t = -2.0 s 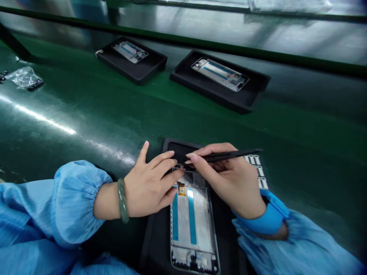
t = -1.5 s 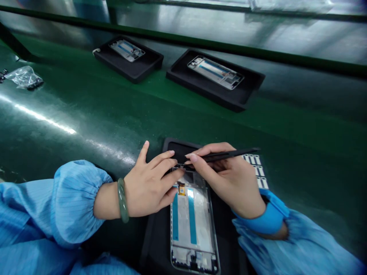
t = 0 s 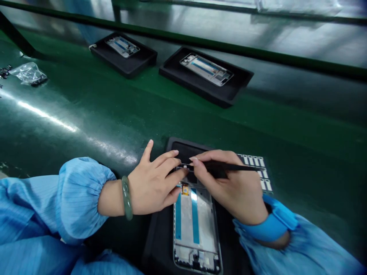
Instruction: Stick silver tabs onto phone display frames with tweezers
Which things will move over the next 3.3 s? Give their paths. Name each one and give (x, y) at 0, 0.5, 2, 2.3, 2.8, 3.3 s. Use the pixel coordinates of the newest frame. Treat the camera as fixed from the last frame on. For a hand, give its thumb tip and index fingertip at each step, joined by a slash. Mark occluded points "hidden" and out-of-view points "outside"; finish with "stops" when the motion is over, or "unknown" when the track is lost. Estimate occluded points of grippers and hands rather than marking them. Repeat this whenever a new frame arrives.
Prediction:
black tweezers: (225, 166) (230, 159) (227, 162) (218, 165) (232, 196) (326, 147)
black tray with phone display frame: (195, 214) (195, 214) (195, 214) (195, 214) (189, 212) (286, 120)
left hand: (180, 186)/(189, 171) (184, 195)/(189, 172) (183, 195)/(189, 172) (183, 194)/(188, 170) (174, 184)/(178, 174) (167, 166)/(170, 140)
right hand: (197, 159)/(197, 159) (197, 156)/(204, 156) (197, 157)/(202, 158) (193, 158)/(195, 160) (241, 195)/(217, 184) (327, 150)/(311, 136)

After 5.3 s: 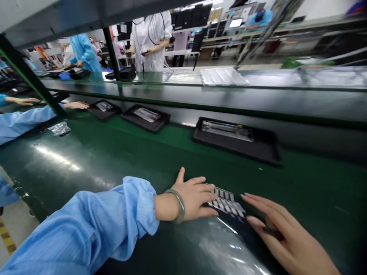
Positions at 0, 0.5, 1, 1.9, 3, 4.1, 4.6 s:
black tweezers: hidden (242, 222) (253, 226) (260, 225) (256, 222) (232, 207) (227, 191)
clear sheet of silver tabs: (226, 204) (224, 204) (225, 212) (223, 216) (219, 216) (215, 193) (211, 193)
left hand: (220, 215)/(221, 198) (215, 215)/(218, 206) (219, 219)/(223, 213) (219, 212)/(221, 210) (218, 208)/(214, 210) (207, 204)/(208, 201) (206, 204)/(207, 198)

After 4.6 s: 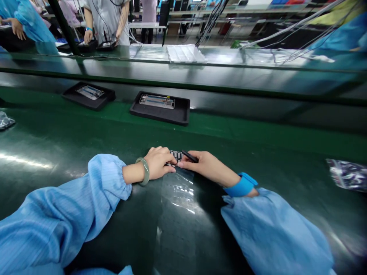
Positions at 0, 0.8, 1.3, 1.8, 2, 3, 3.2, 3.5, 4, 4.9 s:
black tweezers: (189, 156) (188, 159) (189, 158) (189, 158) (189, 158) (190, 157) (192, 157) (192, 157) (205, 171) (202, 166)
left hand: (175, 170)/(175, 165) (178, 177)/(177, 163) (177, 170)/(175, 167) (177, 167)/(176, 166) (177, 166)/(175, 165) (178, 178)/(178, 162) (177, 176)/(179, 162) (177, 176)/(181, 162) (178, 177)/(181, 163) (179, 179)/(181, 163)
right hand: (177, 162)/(186, 166) (179, 164)/(189, 168) (178, 163)/(189, 167) (179, 163)/(189, 167) (179, 163)/(190, 168) (177, 163)/(189, 167) (178, 161)/(189, 167) (179, 161)/(188, 167) (191, 172)/(192, 167) (189, 168)/(193, 172)

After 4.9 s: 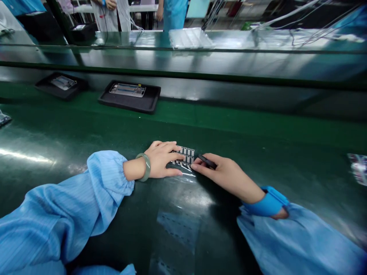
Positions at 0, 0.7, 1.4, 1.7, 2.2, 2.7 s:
black tweezers: (206, 161) (209, 158) (217, 156) (218, 154) (219, 154) (233, 155)
left hand: (181, 175)/(184, 158) (181, 174)/(184, 157) (182, 173)/(185, 156) (180, 168)/(183, 156) (181, 161)/(181, 155) (184, 173)/(184, 151)
right hand: (192, 164)/(196, 167) (191, 162)/(195, 166) (198, 156)/(202, 164) (200, 154)/(203, 161) (199, 153)/(202, 160) (214, 151)/(212, 155)

